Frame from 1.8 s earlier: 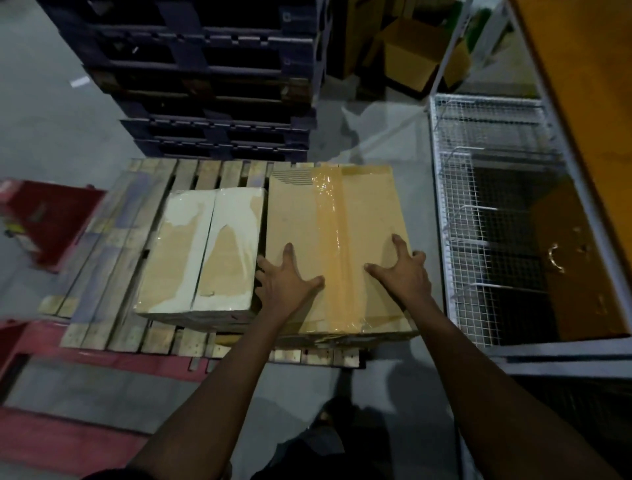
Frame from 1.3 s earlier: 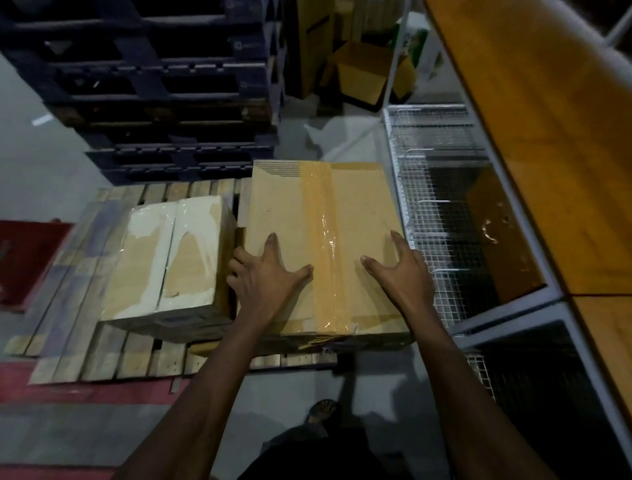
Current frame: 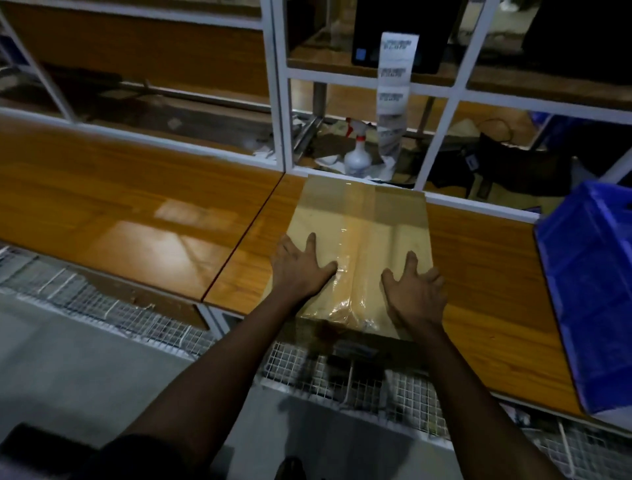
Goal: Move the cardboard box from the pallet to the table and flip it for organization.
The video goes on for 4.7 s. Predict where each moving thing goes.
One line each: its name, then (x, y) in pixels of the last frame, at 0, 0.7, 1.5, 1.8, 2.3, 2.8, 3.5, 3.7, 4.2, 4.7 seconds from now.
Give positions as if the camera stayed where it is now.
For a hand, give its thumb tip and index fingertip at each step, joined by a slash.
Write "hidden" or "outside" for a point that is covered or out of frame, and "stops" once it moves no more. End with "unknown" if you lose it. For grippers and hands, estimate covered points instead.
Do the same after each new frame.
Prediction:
large brown taped cardboard box: (355, 262) (351, 257) (355, 262) (349, 271) (376, 206) (393, 220) (395, 220) (392, 221) (395, 220) (410, 197)
left hand: (335, 261)/(309, 234) (348, 264)/(341, 237) (342, 214)/(320, 192) (330, 216)/(302, 193) (320, 150)/(289, 120) (384, 152)/(372, 123) (384, 122)/(361, 129) (386, 119)/(359, 129) (367, 101)/(341, 67) (357, 166)/(335, 121)
right hand: (387, 270)/(414, 255) (360, 265)/(374, 242) (382, 220)/(410, 206) (394, 225)/(426, 218) (474, 177)/(509, 178) (457, 163)/(475, 141) (443, 125)/(456, 140) (441, 124)/(459, 139) (461, 112)/(505, 81) (480, 177)/(520, 147)

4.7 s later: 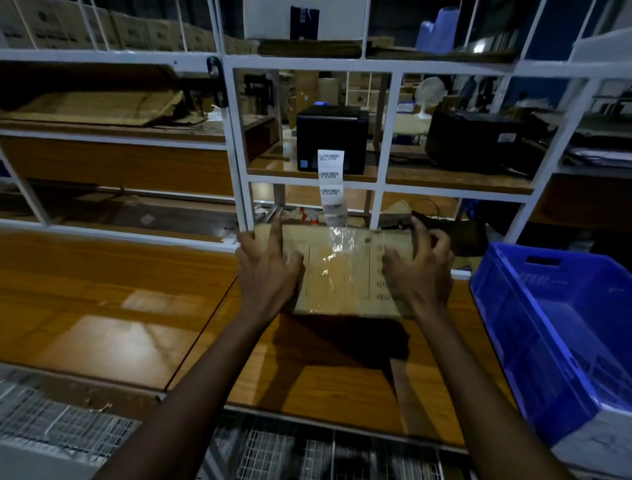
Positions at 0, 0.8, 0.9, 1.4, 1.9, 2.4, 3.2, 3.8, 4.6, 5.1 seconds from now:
large brown taped cardboard box: (338, 271) (340, 340) (341, 348) (338, 348) (338, 349) (341, 351) (339, 377) (355, 293) (351, 293) (347, 292)
left hand: (297, 251)/(278, 219) (291, 381)/(282, 354) (290, 394)/(280, 365) (322, 358)/(312, 328) (323, 357)/(311, 328) (325, 304)/(319, 285) (305, 316)/(281, 296) (289, 255)/(252, 225) (327, 241)/(315, 233) (335, 227)/(323, 217)
right hand: (388, 251)/(412, 228) (391, 395)/(398, 383) (395, 409)/(401, 394) (350, 363)/(364, 335) (349, 354)/(362, 329) (349, 306)/(358, 289) (377, 322)/(403, 313) (432, 265)/(458, 253) (394, 236)/(398, 237) (383, 229)/(395, 222)

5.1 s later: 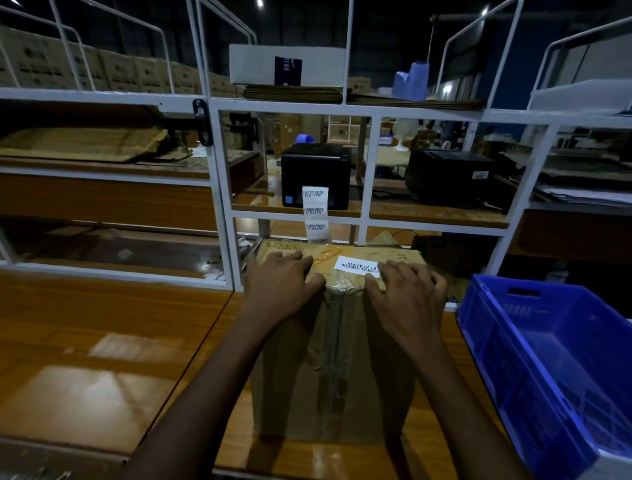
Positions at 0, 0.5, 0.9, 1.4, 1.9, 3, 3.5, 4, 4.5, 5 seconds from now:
large brown taped cardboard box: (336, 338) (334, 342) (293, 333) (291, 348) (289, 344) (286, 343) (294, 317) (289, 356) (285, 346) (293, 335)
left hand: (321, 271)/(308, 258) (298, 273)/(289, 250) (230, 258)/(225, 241) (197, 327)/(175, 320) (267, 313)/(259, 287) (257, 290)/(243, 266) (239, 348)/(222, 324) (232, 370)/(220, 348) (229, 317)/(203, 292) (272, 281)/(263, 260)
right hand: (370, 272)/(381, 263) (384, 282)/(430, 254) (252, 272)/(274, 228) (248, 320)/(267, 291) (304, 309)/(322, 304) (332, 301)/(343, 278) (342, 360)/(356, 335) (349, 369)/(373, 357) (349, 324)/(384, 307) (314, 284)/(332, 267)

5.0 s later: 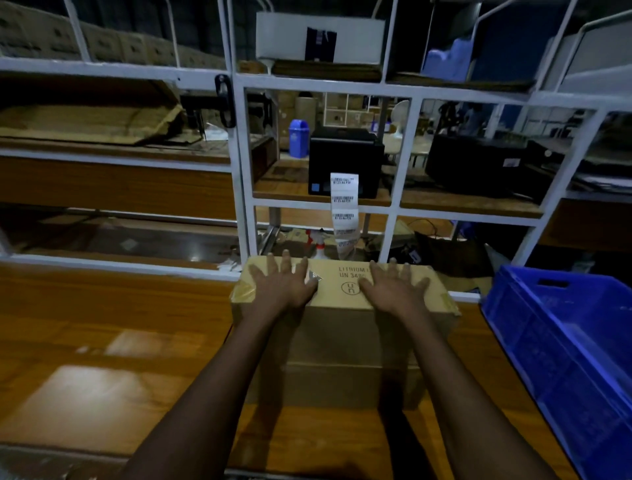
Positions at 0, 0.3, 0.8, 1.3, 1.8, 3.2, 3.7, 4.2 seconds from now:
large brown taped cardboard box: (341, 332) (340, 323) (340, 326) (341, 328) (350, 351) (345, 388) (243, 357) (104, 346)
left hand: (317, 275)/(303, 252) (322, 266)/(311, 248) (324, 265)/(312, 255) (315, 262)/(291, 264) (314, 302)/(289, 300) (284, 382)/(254, 348) (173, 366)/(137, 353) (101, 398)/(66, 370)
right hand: (361, 277)/(376, 259) (347, 266)/(363, 250) (352, 265)/(359, 257) (380, 262)/(388, 270) (396, 306)/(408, 300) (379, 413)/(397, 383) (253, 399)/(274, 355) (139, 389)/(147, 350)

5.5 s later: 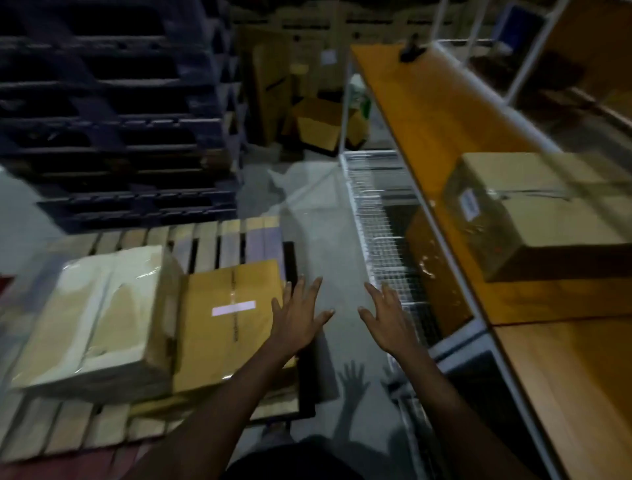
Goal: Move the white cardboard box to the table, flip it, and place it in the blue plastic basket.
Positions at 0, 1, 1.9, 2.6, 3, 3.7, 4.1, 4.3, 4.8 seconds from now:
white cardboard box with torn patches: (101, 325) (50, 305) (314, 373) outside outside outside outside outside outside
left hand: (324, 308)/(309, 277) (79, 327)/(53, 311) (304, 351)/(297, 308) outside outside outside outside outside outside
right hand: (355, 308)/(362, 284) (108, 327)/(142, 288) (357, 361)/(398, 331) outside outside outside outside outside outside

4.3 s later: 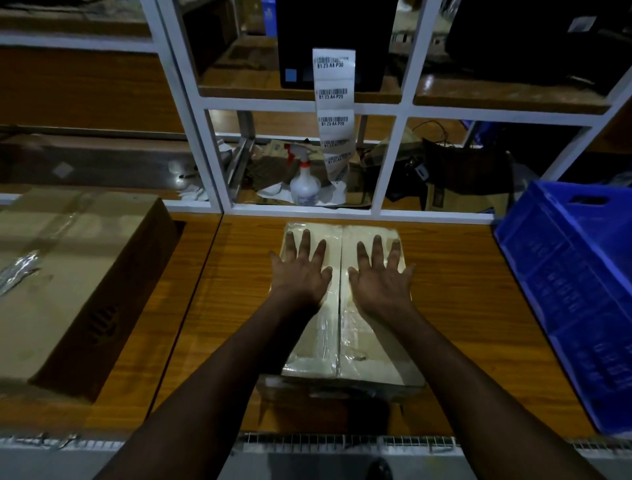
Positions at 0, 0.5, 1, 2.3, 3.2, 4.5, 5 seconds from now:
white cardboard box with torn patches: (342, 309) (341, 339) (375, 310) (384, 325) (397, 309) (376, 368) (373, 370)
left hand: (330, 265)/(322, 236) (311, 268)/(285, 243) (308, 290)/(281, 241) (382, 265)/(347, 258) (320, 247)/(317, 228) (383, 429)/(348, 367) (360, 349)/(340, 310)
right hand: (351, 266)/(363, 241) (382, 266)/(405, 251) (465, 281)/(489, 245) (412, 256)/(416, 259) (470, 240)/(491, 205) (398, 433)/(402, 382) (381, 346)/(388, 308)

